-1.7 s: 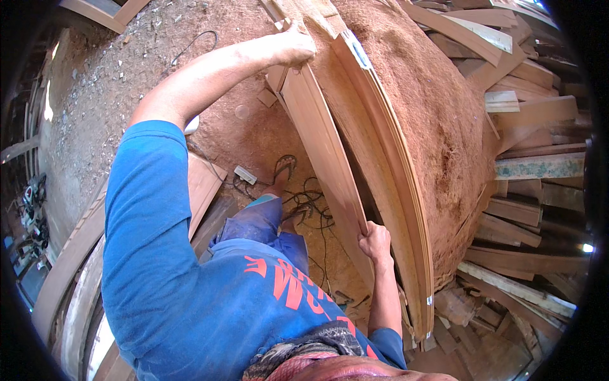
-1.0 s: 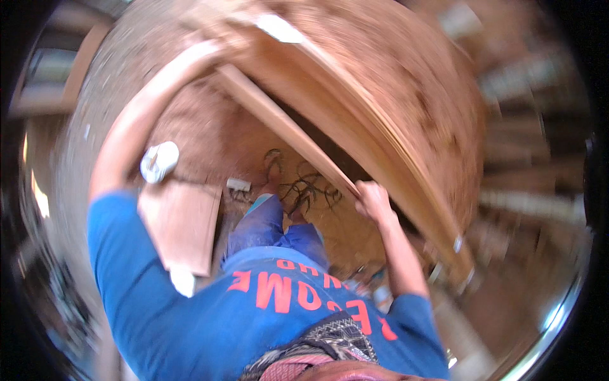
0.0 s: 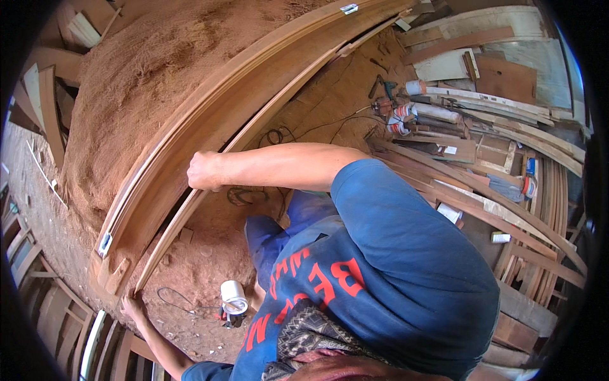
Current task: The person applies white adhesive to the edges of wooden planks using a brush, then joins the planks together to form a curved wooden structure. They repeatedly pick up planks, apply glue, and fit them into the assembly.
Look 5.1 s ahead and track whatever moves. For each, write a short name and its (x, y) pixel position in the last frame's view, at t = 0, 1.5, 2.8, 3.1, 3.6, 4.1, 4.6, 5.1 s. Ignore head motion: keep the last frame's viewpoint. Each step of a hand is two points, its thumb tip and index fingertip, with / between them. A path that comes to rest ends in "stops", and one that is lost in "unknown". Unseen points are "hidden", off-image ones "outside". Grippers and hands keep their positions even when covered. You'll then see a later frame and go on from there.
thin wide wooden panel: (233, 148) (236, 146) (235, 148) (236, 147) (237, 148) (237, 151) (227, 150) (225, 161)
left hand: (141, 292)/(137, 291) (140, 288)/(135, 286) (141, 290)/(137, 288) (140, 288)/(136, 286) (140, 289)/(136, 287) (145, 291)/(137, 286) (197, 207)/(187, 190) (203, 192)/(198, 185)
right hand: (212, 182)/(208, 180) (221, 177)/(215, 176) (217, 182)/(212, 179) (217, 180)/(212, 178) (219, 180)/(212, 177) (219, 180)/(214, 179) (209, 181)/(206, 177) (275, 119)/(267, 108)

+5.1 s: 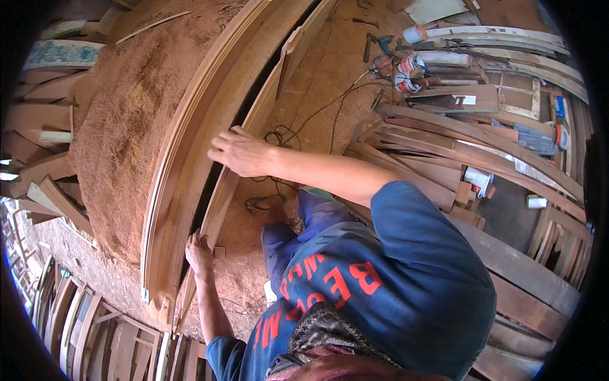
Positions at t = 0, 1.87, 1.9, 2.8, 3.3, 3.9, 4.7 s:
thin wide wooden panel: (226, 186) (219, 212) (219, 212) (222, 188) (222, 188) (220, 190) (227, 188)
left hand: (203, 236)/(198, 230) (180, 316)/(182, 314) (180, 316)/(182, 314) (185, 323)/(183, 325) (466, 361)/(489, 365) (267, 90)/(254, 84) (266, 99)/(264, 95)
right hand: (232, 161)/(219, 154) (200, 250)/(198, 246) (199, 250)/(198, 246) (236, 214)/(227, 205) (379, 175)/(378, 175) (355, 85)/(351, 75) (294, 41)/(293, 43)

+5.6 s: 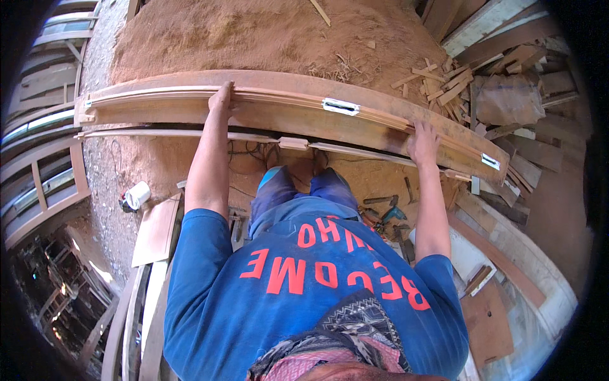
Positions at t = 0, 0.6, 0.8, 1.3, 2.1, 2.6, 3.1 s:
long grooved wooden plank with metal hinges: (295, 97) (297, 105) (300, 104) (265, 92) (240, 79) (241, 80) (244, 88)
left hand: (231, 79)/(229, 90) (237, 90)/(235, 95) (234, 99)/(232, 104) (220, 103)/(227, 99) (145, 129)/(157, 97) (148, 130)/(160, 98) (157, 136)/(168, 105)
right hand: (415, 140)/(419, 120) (416, 145)/(415, 132) (408, 137)/(409, 130) (393, 126)/(398, 123) (380, 148)/(400, 139) (378, 155)/(397, 146) (371, 164)/(390, 154)

